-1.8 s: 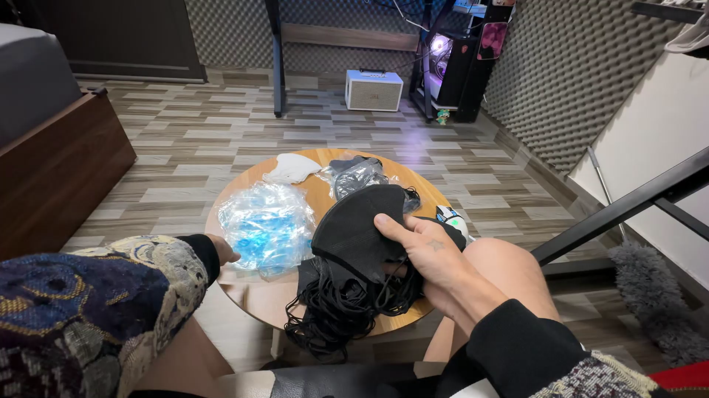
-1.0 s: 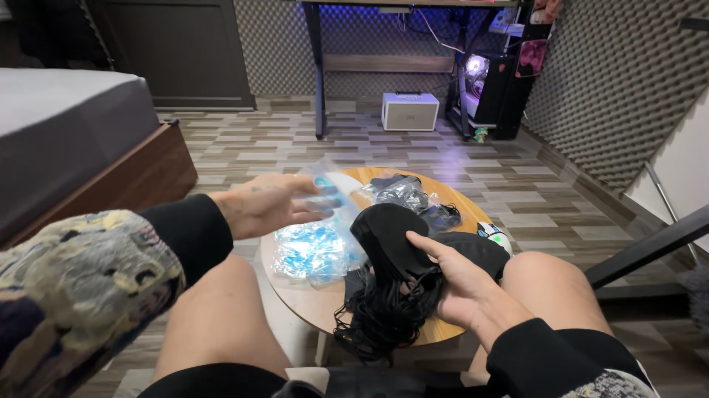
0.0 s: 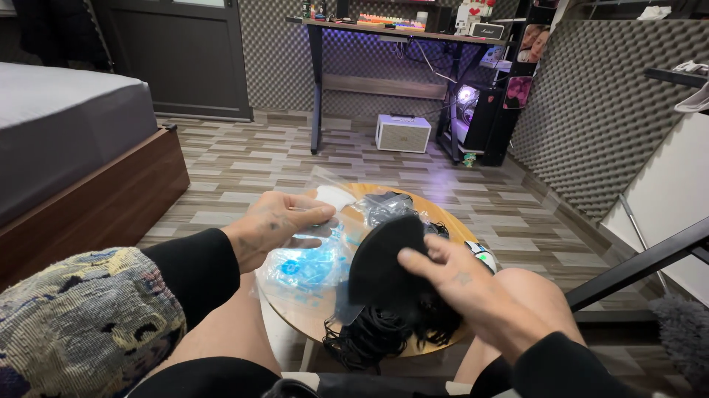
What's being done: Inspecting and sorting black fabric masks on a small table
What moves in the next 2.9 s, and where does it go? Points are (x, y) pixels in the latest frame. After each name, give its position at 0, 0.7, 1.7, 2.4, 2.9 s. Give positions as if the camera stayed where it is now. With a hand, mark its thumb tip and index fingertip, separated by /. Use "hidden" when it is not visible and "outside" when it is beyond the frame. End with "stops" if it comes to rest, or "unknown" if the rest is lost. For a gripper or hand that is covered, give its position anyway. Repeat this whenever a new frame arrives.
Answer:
stack of black fabric masks: (388, 263) (410, 193) (369, 284) (381, 255) (340, 219)
clear plastic bag: (330, 249) (356, 273) (370, 289) (392, 258) (351, 216)
left hand: (337, 212)/(336, 216) (367, 246)/(367, 223) (394, 242)/(397, 188) (387, 227)/(374, 224) (349, 196)/(338, 199)
right hand: (393, 254)/(388, 251) (421, 186)/(419, 180) (390, 263)/(387, 263) (380, 241)/(386, 232) (429, 249)/(420, 265)

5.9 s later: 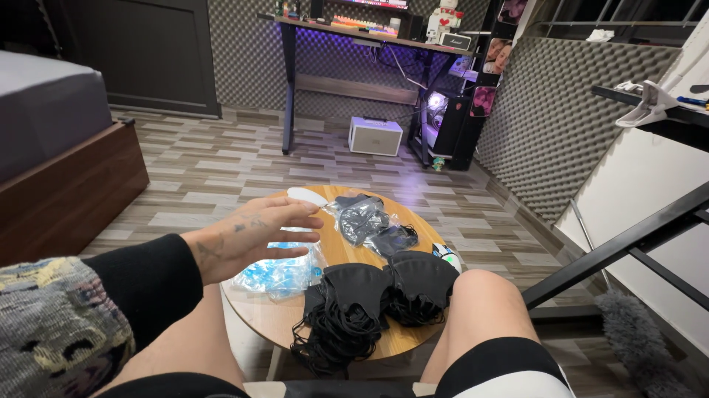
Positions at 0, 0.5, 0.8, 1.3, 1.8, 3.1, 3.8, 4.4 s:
black fabric mask: (354, 287) (354, 287) (354, 287) (354, 287) (354, 287) (362, 279) (336, 273) (335, 272)
left hand: (318, 204)/(324, 217) (317, 208)/(321, 219) (316, 205)/(321, 217) (322, 234)/(318, 245) (306, 248)/(305, 254) (313, 256)/(313, 258) (336, 250)/(334, 269) (316, 263)/(319, 274)

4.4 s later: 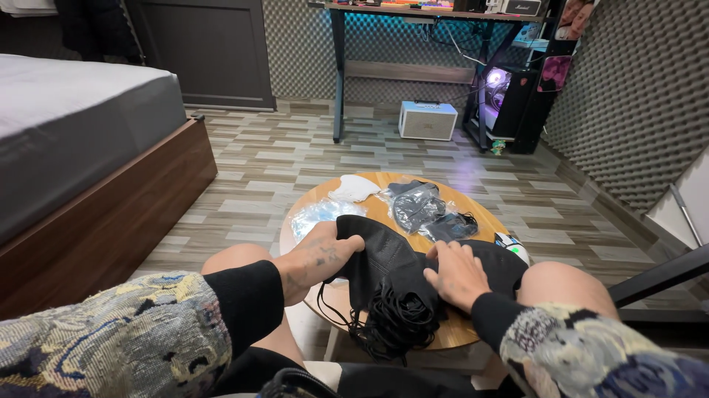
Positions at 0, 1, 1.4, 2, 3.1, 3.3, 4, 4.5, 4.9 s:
black fabric mask: (379, 250) (365, 235) (360, 231) (372, 232) (385, 241) (383, 240) (361, 221) stops
black fabric mask: (419, 285) (422, 269) (406, 283) (388, 245) hidden hidden hidden hidden hidden
left hand: (363, 246)/(366, 256) (359, 223)/(357, 230) (345, 221)/(342, 233) (378, 187)/(370, 215) (350, 180)/(361, 199) (398, 222)/(394, 233) (358, 217)/(362, 222) stops
right hand: (426, 274)/(431, 259) (438, 250)/(438, 246) (425, 255)/(428, 258) (401, 225)/(408, 232) (402, 216)/(399, 237) (401, 216)/(398, 231) (407, 284)/(405, 268) (418, 286)/(417, 267) (419, 292)/(426, 263)

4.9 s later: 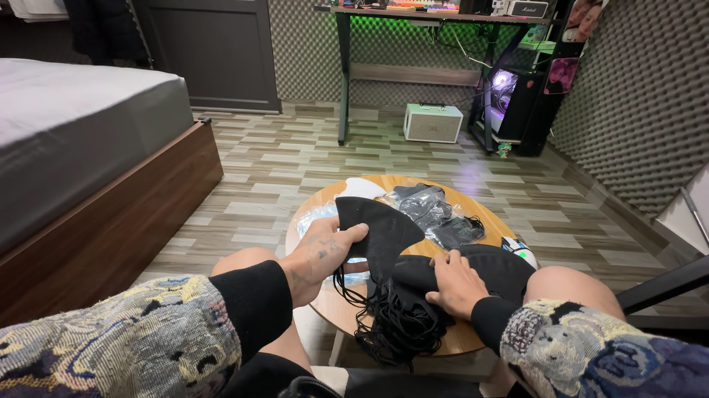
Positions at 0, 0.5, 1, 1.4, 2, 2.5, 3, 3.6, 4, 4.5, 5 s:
black fabric mask: (379, 229) (378, 228) (384, 234) (394, 241) (401, 243) (408, 253) (406, 247) (391, 241) stops
black fabric mask: (415, 274) (424, 277) (431, 295) (399, 245) (405, 250) hidden hidden hidden hidden hidden hidden
left hand: (369, 224)/(373, 231) (370, 225)/(373, 233) (378, 230)/(379, 237) (391, 242)/(394, 248) (397, 223)/(403, 243) (384, 200)/(388, 207) (418, 220)/(410, 241) (390, 229)/(390, 247) (384, 234)/(392, 245) (383, 232)/(383, 247) (384, 231)/(384, 247)
right hand: (428, 297)/(435, 267) (437, 264)/(439, 258) (444, 256)/(435, 266) (414, 231)/(420, 230) (421, 219)/(416, 227) (421, 229)/(409, 239) (422, 219)/(409, 231) (410, 267)/(416, 266) (416, 296)/(421, 272) (416, 281)/(418, 270) (423, 277)/(423, 274)

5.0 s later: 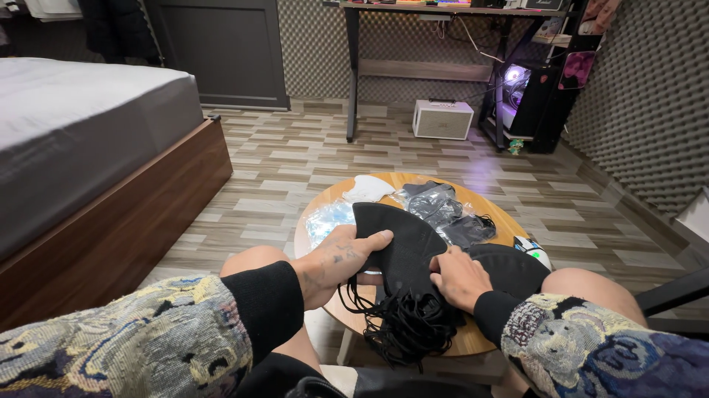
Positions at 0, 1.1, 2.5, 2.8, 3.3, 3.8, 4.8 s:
black fabric mask: (399, 238) (394, 235) (411, 233) (412, 236) (421, 238) (418, 242) (391, 224)
black fabric mask: hidden (436, 272) (416, 240) (417, 241) hidden hidden hidden
left hand: (394, 230)/(394, 246) (396, 224)/(392, 241) (420, 224)/(412, 254) (404, 186)/(404, 234) (394, 184)/(396, 199) (395, 192)/(396, 197) (389, 221)/(391, 235)
right hand: (432, 276)/(432, 273) (430, 232)/(423, 226) (433, 216)/(439, 219) (433, 220)/(441, 220) (438, 217)/(428, 228) (429, 224)/(418, 239) (428, 253)/(427, 251)

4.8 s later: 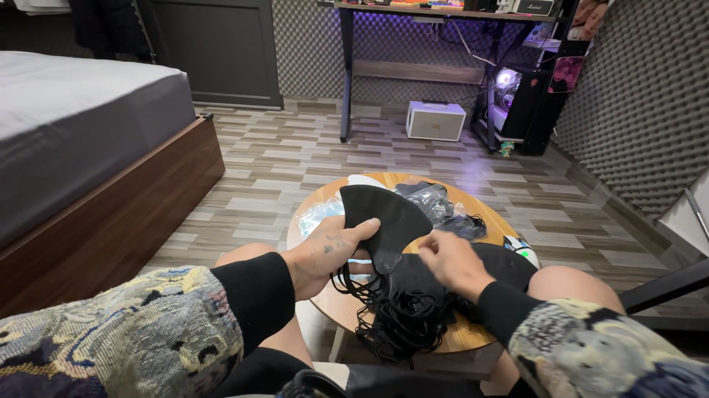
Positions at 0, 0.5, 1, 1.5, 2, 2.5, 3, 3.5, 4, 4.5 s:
black fabric mask: (385, 221) (384, 221) (384, 221) (384, 220) (383, 217) (385, 215) (405, 222) (410, 225) (417, 232) (414, 234)
black fabric mask: (417, 274) (417, 274) (417, 274) (419, 271) (432, 261) (422, 270) (414, 232) (417, 230) hidden hidden
left hand: (384, 219)/(385, 232) (383, 217)/(384, 233) (384, 216)/(385, 233) (385, 216)/(384, 232) (386, 212)/(384, 230) (387, 219)/(382, 232) (411, 225)/(404, 251) (414, 203)/(414, 238) (393, 178)/(388, 179) (392, 176)/(395, 186)
right hand: (422, 252)/(420, 250) (422, 288)/(426, 285) (428, 281)/(434, 265) (429, 277)/(441, 258) (449, 236)/(442, 231) (430, 243)/(419, 250) (432, 221)/(441, 215) (432, 216)/(441, 209) (437, 212)/(426, 226) (424, 209)/(413, 231)

